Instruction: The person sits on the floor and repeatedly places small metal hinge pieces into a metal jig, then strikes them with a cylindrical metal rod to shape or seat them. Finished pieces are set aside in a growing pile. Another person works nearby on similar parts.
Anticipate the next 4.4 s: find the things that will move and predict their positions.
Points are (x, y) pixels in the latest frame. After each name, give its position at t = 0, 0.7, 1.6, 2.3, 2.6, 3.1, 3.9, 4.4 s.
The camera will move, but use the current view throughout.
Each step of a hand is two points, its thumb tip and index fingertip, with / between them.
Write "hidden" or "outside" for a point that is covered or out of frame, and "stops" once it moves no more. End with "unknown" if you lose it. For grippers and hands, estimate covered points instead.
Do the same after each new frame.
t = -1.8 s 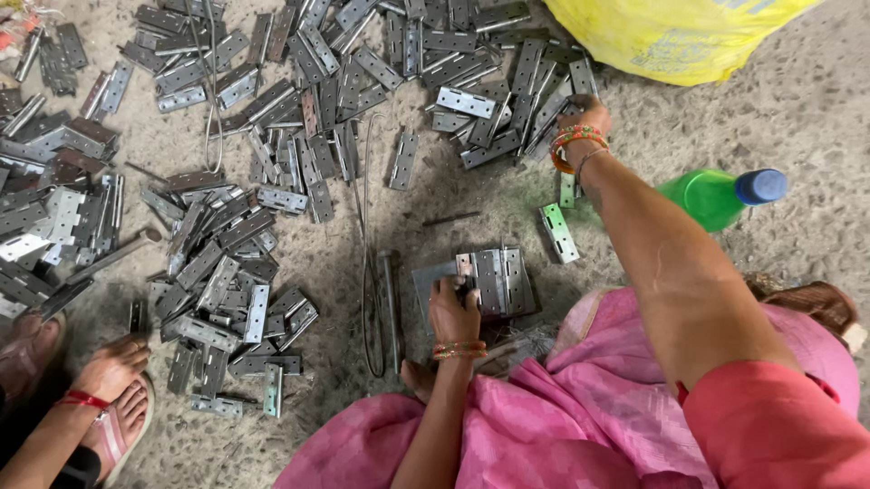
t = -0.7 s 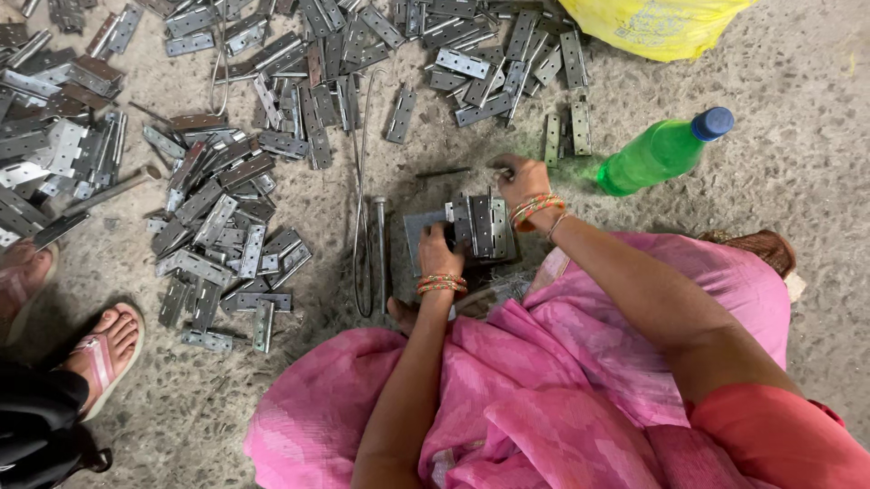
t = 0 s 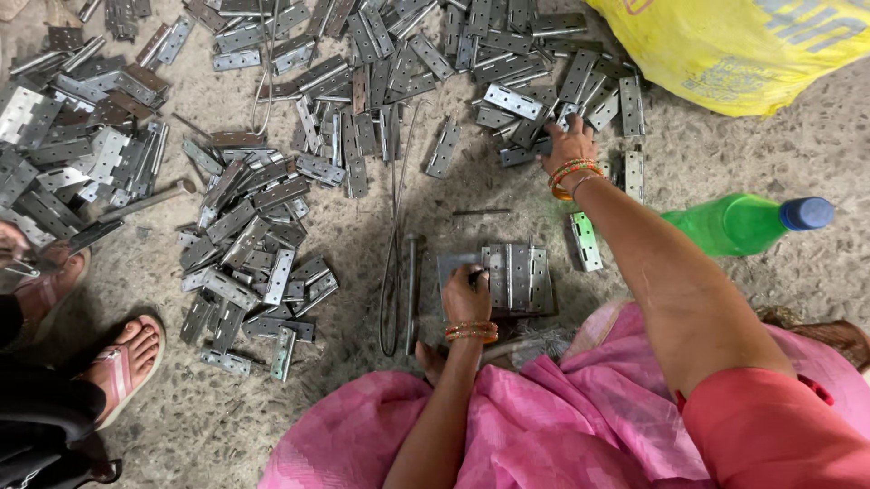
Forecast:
dark metal hinge: (560, 125) (541, 171) (570, 261) (531, 267) (530, 276) (531, 279) (523, 271) (517, 264)
left hand: (482, 273)/(477, 267) (475, 248)/(467, 241) (478, 245)/(442, 229) (501, 265)/(492, 260) (529, 279)/(527, 272) (512, 266)/(513, 260) (477, 275)/(460, 270) (443, 224)/(440, 215)
right hand: (533, 157)/(544, 119) (531, 164)/(552, 145) (559, 226)/(553, 219) (525, 238)/(519, 231) (522, 245)/(513, 232) (522, 233)/(518, 223) (514, 255)/(513, 234) (547, 218)/(546, 204)

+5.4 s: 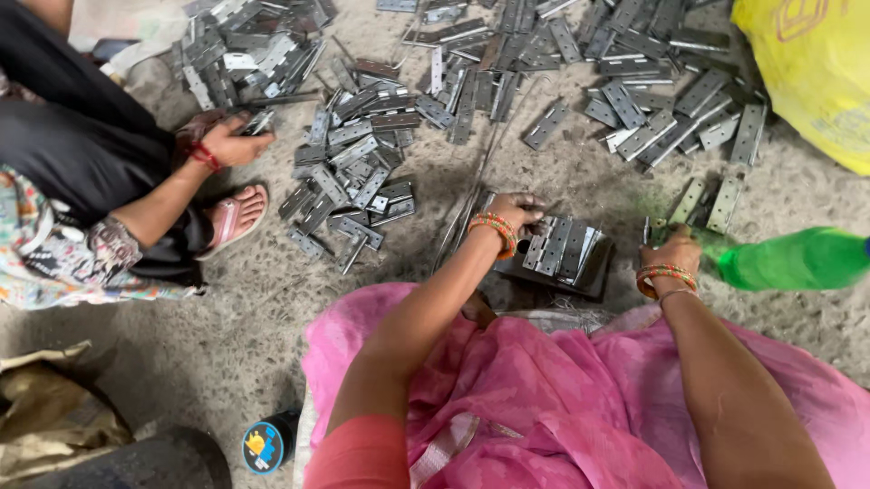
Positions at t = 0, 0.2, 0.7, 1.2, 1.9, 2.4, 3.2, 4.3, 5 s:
thin metal hinge pin: (541, 208) (546, 216) (538, 265) (550, 279) (609, 288) (607, 277) (600, 265) (569, 266) (570, 265)
shiny metal hinge: (655, 234) (654, 230) (653, 241) (658, 247) (648, 255) (643, 258) (661, 250) (629, 249) (622, 243)
left hand: (550, 210)/(554, 197) (545, 232)/(545, 208) (545, 250)/(554, 244) (555, 262)/(564, 257) (605, 300)/(625, 297) (595, 292)/(612, 291) (566, 281)/(577, 269) (556, 263)/(562, 256) (557, 269)/(563, 262)
right hand: (637, 246)/(680, 226) (633, 241)/(683, 215) (636, 237)/(677, 225) (651, 222)/(666, 208) (669, 230)/(675, 223) (657, 231)/(665, 224) (650, 226)/(688, 215) (609, 223)/(625, 212) (608, 232)/(619, 211)

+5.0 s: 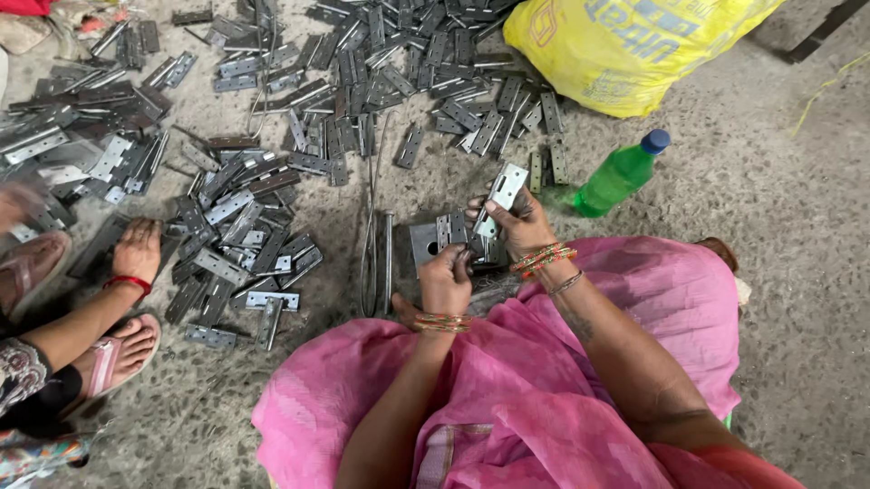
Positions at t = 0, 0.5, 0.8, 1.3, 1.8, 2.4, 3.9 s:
thin metal hinge pin: (473, 235) (480, 244) (466, 240) (438, 230) (446, 231) (477, 239) hidden
shiny metal hinge: (502, 197) (509, 201) (547, 181) (510, 247) (505, 253) (509, 244) (506, 188)
left hand: (464, 254)/(466, 246) (476, 255)/(483, 258) (448, 255)/(454, 255) (445, 239)/(399, 200) (454, 234)/(414, 196) (458, 239)/(446, 223) (470, 243)/(472, 233)
right hand: (489, 208)/(489, 189) (498, 204)/(496, 186) (534, 177)/(542, 164) (504, 261)/(493, 243) (500, 265)/(487, 246) (511, 254)/(490, 233) (500, 194)/(496, 174)

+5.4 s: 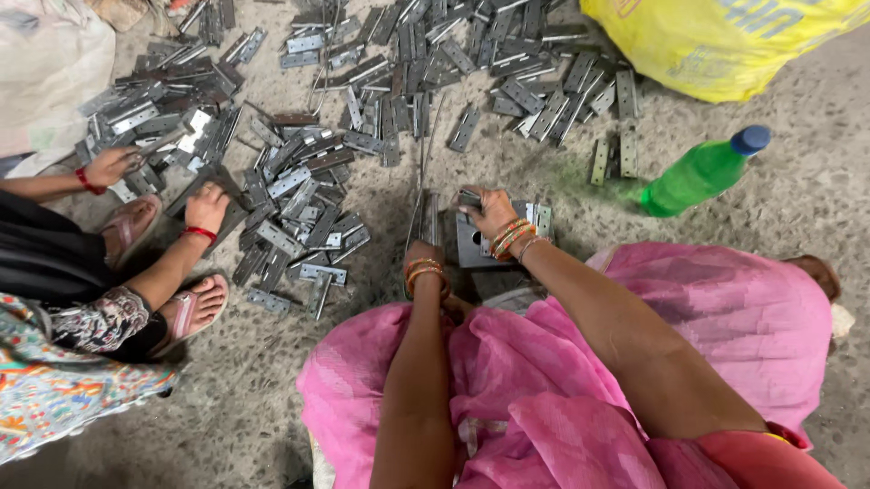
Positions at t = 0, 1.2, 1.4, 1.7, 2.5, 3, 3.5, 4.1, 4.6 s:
thick metal rod with bolt head: (434, 224) (458, 199) (442, 196) (426, 196) (455, 192) (430, 212) (447, 233) stops
shiny metal hinge: (470, 201) (468, 205) (466, 226) (484, 222) (470, 219) (488, 216) (537, 226) (510, 261) (524, 258)
left hand: (438, 255)/(429, 255) (444, 233)/(436, 219) (433, 237)/(430, 235) (427, 233)/(418, 222) (446, 243)/(437, 222) (429, 226)/(425, 230) (494, 243)/(496, 219) (503, 286)/(498, 262) (511, 276)/(507, 259)
right hand: (455, 204)/(449, 193) (457, 206)/(446, 193) (458, 226)/(455, 205) (462, 211)/(466, 199) (453, 219)/(455, 202) (478, 191)/(482, 191) (524, 207)/(521, 208) (504, 246)/(507, 239) (517, 250)/(507, 241)

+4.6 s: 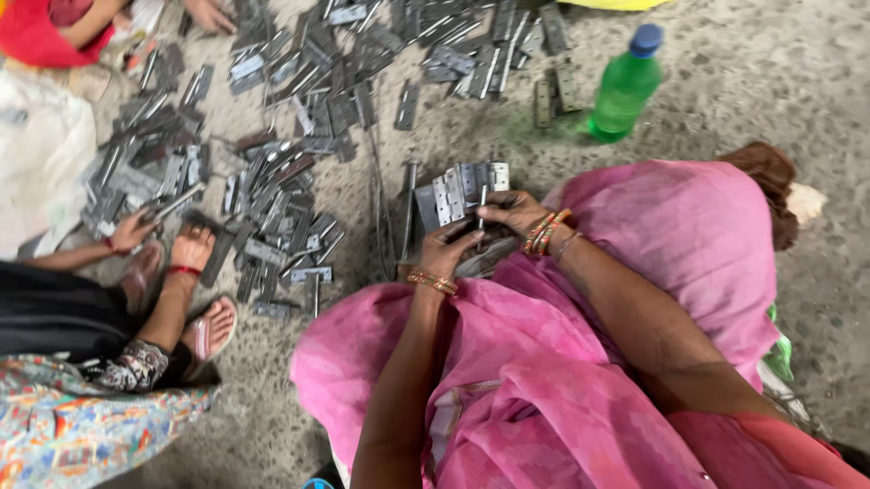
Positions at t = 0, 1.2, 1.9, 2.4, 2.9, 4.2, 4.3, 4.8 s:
stack of metal hinges: (469, 187) (469, 187) (469, 187) (469, 187) (469, 187) (468, 193) (470, 192) (502, 174)
left hand: (478, 233)/(474, 219) (446, 195)/(446, 191) (445, 206)/(429, 202) (491, 212)/(480, 204) (482, 206)/(487, 208) (447, 200)/(425, 197) (458, 198)/(428, 192) (505, 196)/(476, 176)
right hand: (474, 206)/(468, 201) (490, 194)/(478, 180) (479, 186)/(472, 177) (484, 187)/(488, 175) (491, 185)/(485, 182) (494, 169)/(504, 164) (489, 169)/(502, 165) (488, 165)/(522, 174)

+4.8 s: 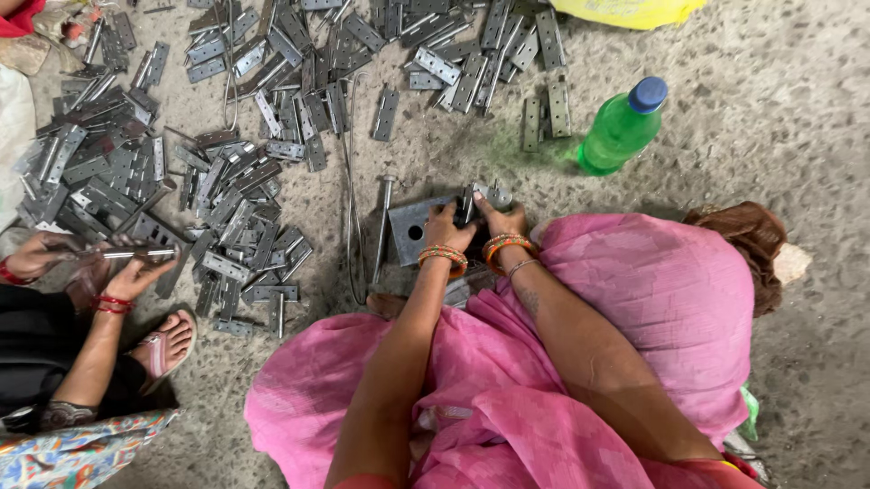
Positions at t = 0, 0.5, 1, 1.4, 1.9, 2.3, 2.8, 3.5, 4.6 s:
thick metal rod with bolt head: (382, 228) (382, 228) (382, 228) (382, 228) (382, 228) (382, 228) (382, 228) (386, 218) (429, 225)
stack of metal hinges: (481, 202) (480, 194) (473, 199) (443, 198) (451, 222) (451, 212) (453, 214) (439, 218) (440, 217)
left hand: (484, 216)/(456, 191) (481, 213)/(468, 190) (477, 217)/(470, 189) (460, 209)/(432, 184) (469, 230)/(450, 200) (467, 216)/(455, 192) (469, 212)/(457, 191) (388, 250)/(377, 242) (425, 261)/(418, 254)
right hand: (468, 184)/(504, 192) (465, 181)/(509, 173) (460, 190)/(482, 174) (443, 212)/(449, 173) (448, 236)/(449, 203) (446, 222)/(447, 193) (449, 224)/(447, 193) (434, 226)/(435, 199) (436, 225)/(438, 199)

